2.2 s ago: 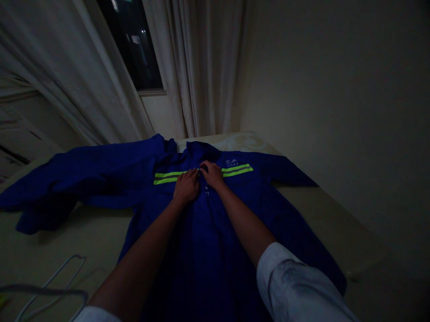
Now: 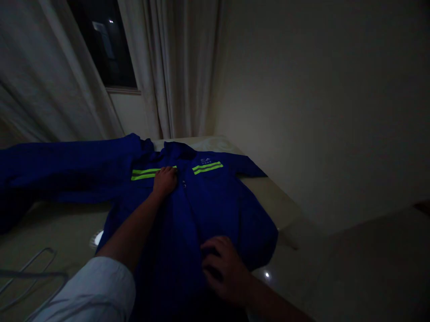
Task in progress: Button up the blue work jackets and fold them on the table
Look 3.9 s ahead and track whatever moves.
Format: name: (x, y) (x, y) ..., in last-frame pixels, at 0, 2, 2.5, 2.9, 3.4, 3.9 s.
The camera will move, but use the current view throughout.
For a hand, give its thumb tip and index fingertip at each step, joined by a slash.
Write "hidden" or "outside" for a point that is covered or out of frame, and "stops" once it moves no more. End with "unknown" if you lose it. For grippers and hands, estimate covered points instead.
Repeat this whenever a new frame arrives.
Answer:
blue work jacket with yellow stripes: (191, 215) (190, 240) (191, 241) (192, 247) (191, 250) (192, 245)
right hand: (204, 272)/(195, 266) (223, 308)/(214, 311) (221, 298)/(215, 297) (226, 303)/(222, 302) (227, 312)/(224, 313) (224, 306)/(220, 306)

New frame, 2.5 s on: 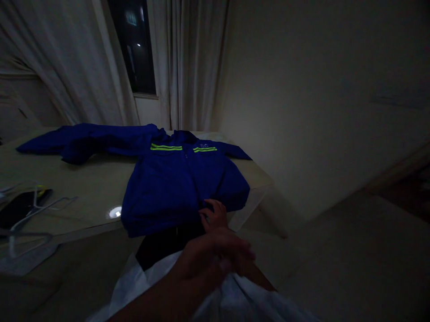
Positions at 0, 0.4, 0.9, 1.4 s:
left hand: (216, 260)/(225, 249) (197, 221)/(194, 219) (201, 218)/(195, 216) (202, 219)/(199, 218)

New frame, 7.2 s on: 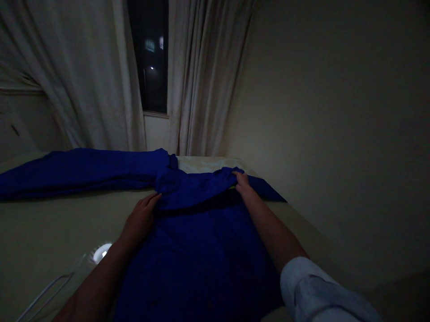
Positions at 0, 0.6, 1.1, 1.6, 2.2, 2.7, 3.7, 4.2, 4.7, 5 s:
blue work jacket with yellow stripes: (205, 231) (205, 230) (204, 229) (206, 232) (203, 225) (203, 229) (205, 238) (214, 246) (197, 186) (202, 192)
left hand: (150, 210)/(161, 194) (156, 212)/(161, 198) (157, 212)/(161, 200) (158, 211)/(161, 200) (158, 212)/(162, 199) (162, 205)/(155, 188) unknown

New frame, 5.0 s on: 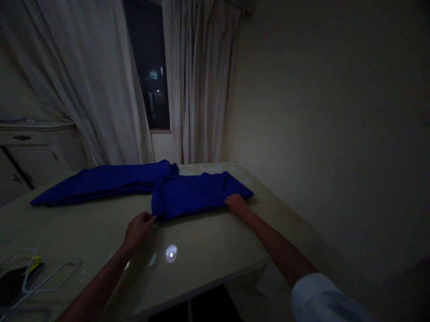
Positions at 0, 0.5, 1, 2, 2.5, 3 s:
blue work jacket with yellow stripes: (198, 194) (224, 211) (243, 207) (242, 178) (245, 177) (245, 177)
left hand: (159, 219)/(157, 223) (183, 248)/(182, 255) unknown
right hand: (232, 204)/(227, 203) (201, 244)/(201, 220) (240, 246)/(235, 223) (242, 210)/(239, 202) stops

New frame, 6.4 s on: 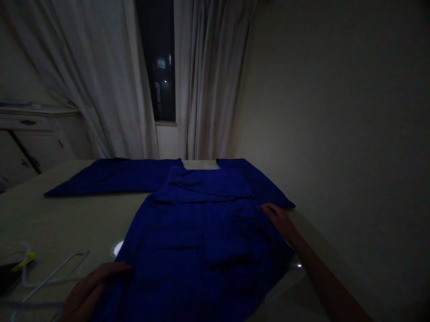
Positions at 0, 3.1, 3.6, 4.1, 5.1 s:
blue work jacket with yellow stripes: (202, 237) (213, 222) (212, 223) (204, 229) (204, 228)
left hand: (106, 280)/(122, 270) (198, 173)/(197, 175) (202, 183)/(201, 182) (204, 213)/(206, 204) (211, 218)/(213, 220)
right hand: (262, 206)/(259, 209) (270, 196)/(274, 194) (270, 195)/(275, 192) (266, 190)/(266, 186) (220, 208)/(214, 202)

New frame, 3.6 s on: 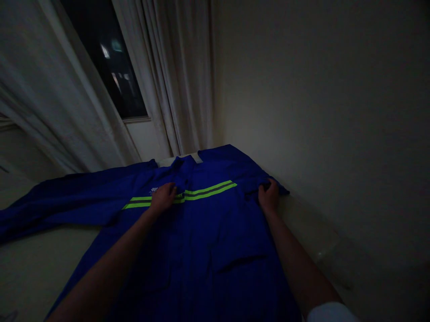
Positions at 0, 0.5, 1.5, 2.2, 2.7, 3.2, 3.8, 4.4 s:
blue work jacket with yellow stripes: (188, 241) (182, 249) (180, 254) (179, 261) (175, 266) stops
left hand: (178, 186)/(177, 184) (182, 224)/(185, 211) (188, 232)/(192, 232) (188, 232)/(191, 235) (188, 230)/(191, 234) (189, 229)/(193, 232) stops
right hand: (262, 183)/(267, 177) (254, 180)/(255, 174) (199, 216)/(191, 209) (193, 241)/(193, 241) (192, 237)/(192, 239) (191, 235)/(194, 236) (191, 236)/(193, 240) (193, 234)/(196, 235)

